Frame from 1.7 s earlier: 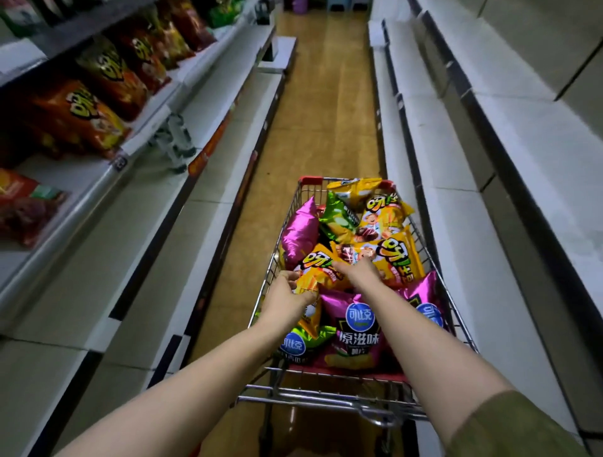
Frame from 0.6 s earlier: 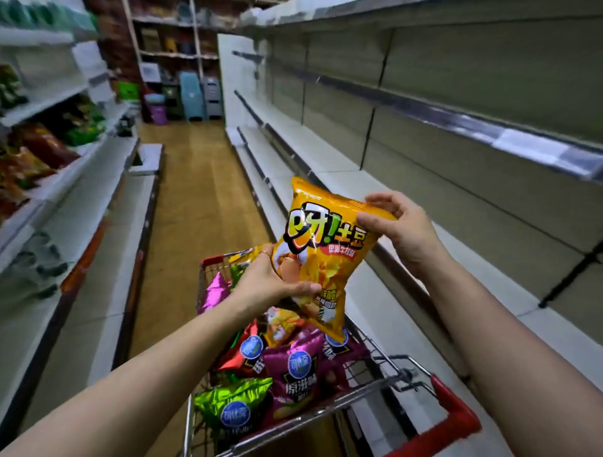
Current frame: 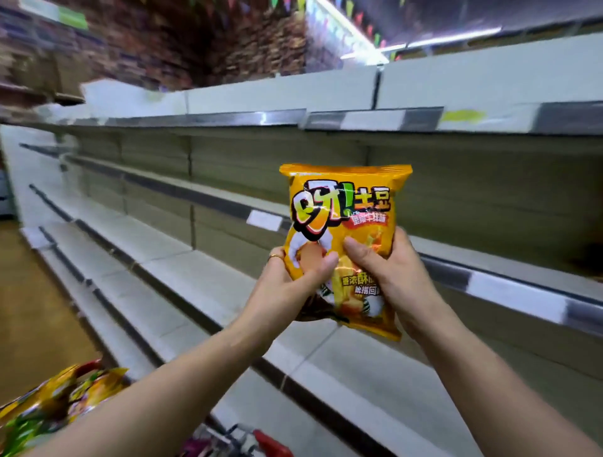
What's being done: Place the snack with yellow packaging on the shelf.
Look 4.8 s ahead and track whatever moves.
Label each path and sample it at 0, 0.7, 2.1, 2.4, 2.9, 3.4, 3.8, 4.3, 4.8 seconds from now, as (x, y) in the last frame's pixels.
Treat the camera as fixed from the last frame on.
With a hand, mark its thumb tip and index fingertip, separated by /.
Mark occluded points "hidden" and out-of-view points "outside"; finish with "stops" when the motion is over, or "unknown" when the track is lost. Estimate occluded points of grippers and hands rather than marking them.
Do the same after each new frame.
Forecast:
yellow potato snack bag: (344, 245) (545, 217) (550, 210) stops
yellow potato snack bag: (67, 410) (67, 410) (67, 410) (67, 410) (67, 410) (104, 435) (100, 442) (74, 363) (163, 267)
left hand: (348, 259)/(317, 249) (537, 216)/(522, 226) (360, 257)/(343, 233) (205, 311)/(182, 294) (58, 397)/(31, 391) (65, 453)/(41, 456) outside (70, 383)/(12, 389) (161, 303)/(148, 291)
right hand: (343, 241)/(356, 219) (555, 208)/(555, 218) (371, 232)/(377, 204) (227, 281)/(228, 255) (96, 370)/(101, 347) (72, 444)/(106, 449) (81, 437)/(99, 455) (67, 365)/(103, 353) (185, 263)/(194, 250)

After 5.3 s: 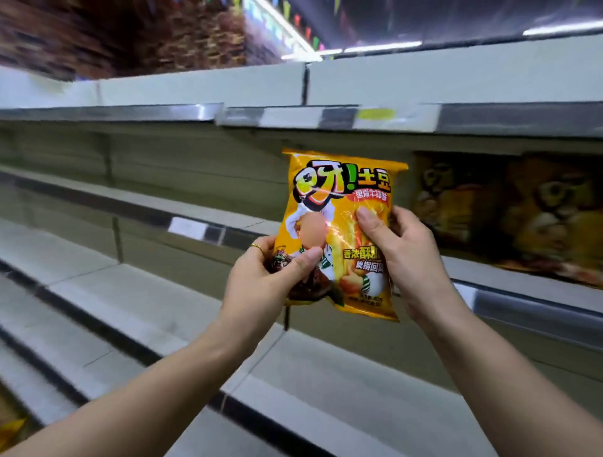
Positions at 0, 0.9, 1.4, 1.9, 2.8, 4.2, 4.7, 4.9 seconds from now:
yellow potato snack bag: (341, 234) (449, 206) (447, 199) stops
yellow potato snack bag: outside outside outside outside outside outside (94, 334) (198, 321)
left hand: (321, 255)/(307, 243) (426, 228)/(417, 215) (405, 223)/(387, 199) (147, 327)/(127, 298) outside outside (60, 399)/(69, 345) (171, 386)/(181, 332)
right hand: (355, 211)/(356, 210) (463, 196)/(475, 195) (427, 180)/(430, 179) (160, 277)/(156, 246) outside outside (108, 275)/(109, 268) (222, 245)/(216, 246)

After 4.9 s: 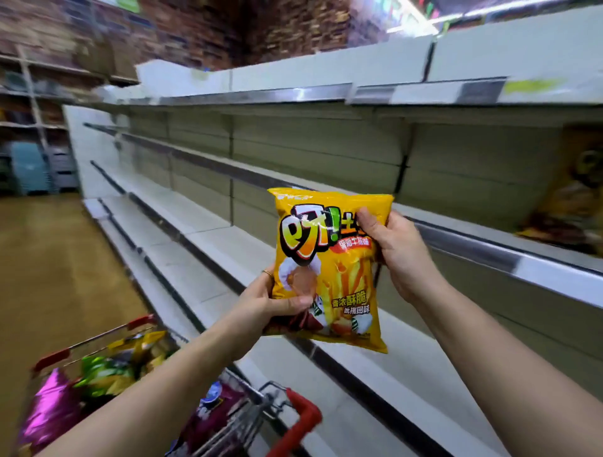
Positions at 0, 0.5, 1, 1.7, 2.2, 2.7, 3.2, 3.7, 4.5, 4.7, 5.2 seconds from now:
yellow potato snack bag: (328, 267) outside outside outside outside stops
yellow potato snack bag: (141, 346) (141, 346) (141, 346) (141, 346) (141, 346) (141, 346) (141, 346) (136, 341) (138, 326) (146, 324) (143, 267)
left hand: (311, 307)/(312, 273) outside outside outside (390, 271)/(377, 253) (140, 310)/(129, 298) (104, 366)/(95, 359) (109, 376)/(101, 372) (121, 349)/(99, 343) (134, 339)/(98, 307) (149, 303)/(123, 283)
right hand: (357, 207)/(347, 209) outside outside outside (421, 231)/(435, 198) (162, 273)/(166, 251) (135, 330)/(138, 313) (125, 356)/(121, 329) (142, 298)/(141, 296) (141, 291)/(133, 295) (162, 235)/(176, 219)

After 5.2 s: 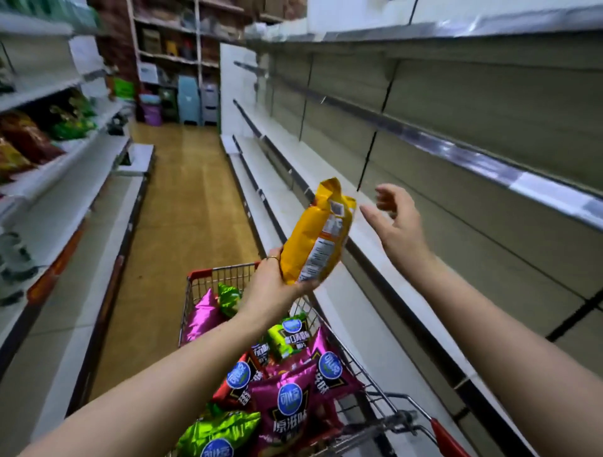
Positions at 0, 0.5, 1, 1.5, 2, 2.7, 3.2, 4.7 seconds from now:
yellow potato snack bag: (318, 236) (527, 260) outside outside outside hidden hidden hidden
left hand: (325, 283)/(297, 248) (521, 317)/(482, 273) outside outside unknown
right hand: (356, 207)/(369, 189) (533, 264)/(531, 238) unknown

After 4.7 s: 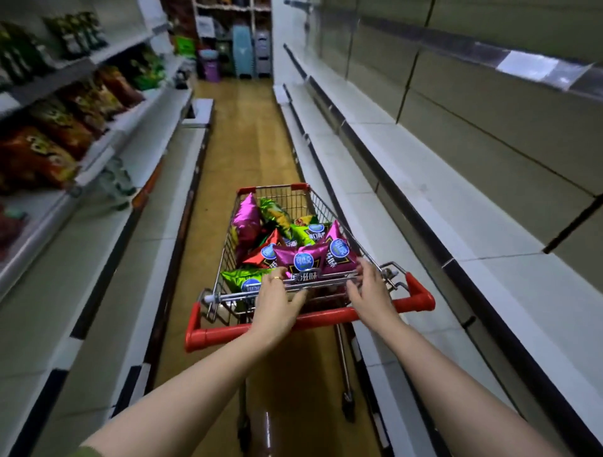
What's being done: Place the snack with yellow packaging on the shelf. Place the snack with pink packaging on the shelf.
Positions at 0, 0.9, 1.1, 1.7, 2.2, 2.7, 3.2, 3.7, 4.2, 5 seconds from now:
pink potato chip bag: (301, 265) (301, 265) (301, 265) (301, 265) (301, 265) (301, 265) (286, 198) (291, 154) (300, 87) (580, 54)
metal shopping cart with red handle: (292, 259) (289, 228) (287, 215) (283, 198) stops
left hand: (305, 287)/(284, 266) (293, 254)/(279, 269) (290, 234)/(275, 246) (287, 204)/(273, 217) (294, 172)/(282, 174) (276, 166)/(265, 164) (271, 187)/(260, 183) (282, 179)/(272, 167) (302, 122)/(299, 125) (532, 79)/(536, 67)
right hand: (347, 279)/(354, 256) (332, 255)/(336, 254) (326, 236)/(332, 236) (317, 205)/(321, 208) (309, 161)/(312, 156) (296, 161)/(301, 155) (288, 204)/(283, 185) (293, 159)/(293, 150) (318, 91)/(335, 75) outside

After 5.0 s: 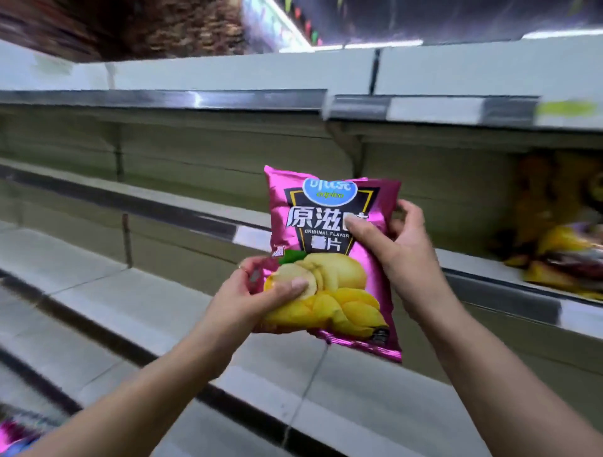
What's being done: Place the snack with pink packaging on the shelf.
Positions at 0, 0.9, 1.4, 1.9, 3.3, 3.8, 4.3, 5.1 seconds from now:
pink potato chip bag: (330, 261) (453, 196) (450, 196) stops
pink potato chip bag: hidden hidden hidden hidden outside outside outside (217, 252)
left hand: (313, 298)/(292, 264) (454, 202)/(430, 198) (440, 205)/(409, 186) (304, 222)/(292, 205) outside outside outside (183, 283)/(188, 259)
right hand: (336, 222)/(377, 198) (459, 178)/(474, 187) (463, 182)/(473, 175) (309, 194)/(323, 167) outside/(3, 403) outside/(12, 431) outside (192, 231)/(231, 204)

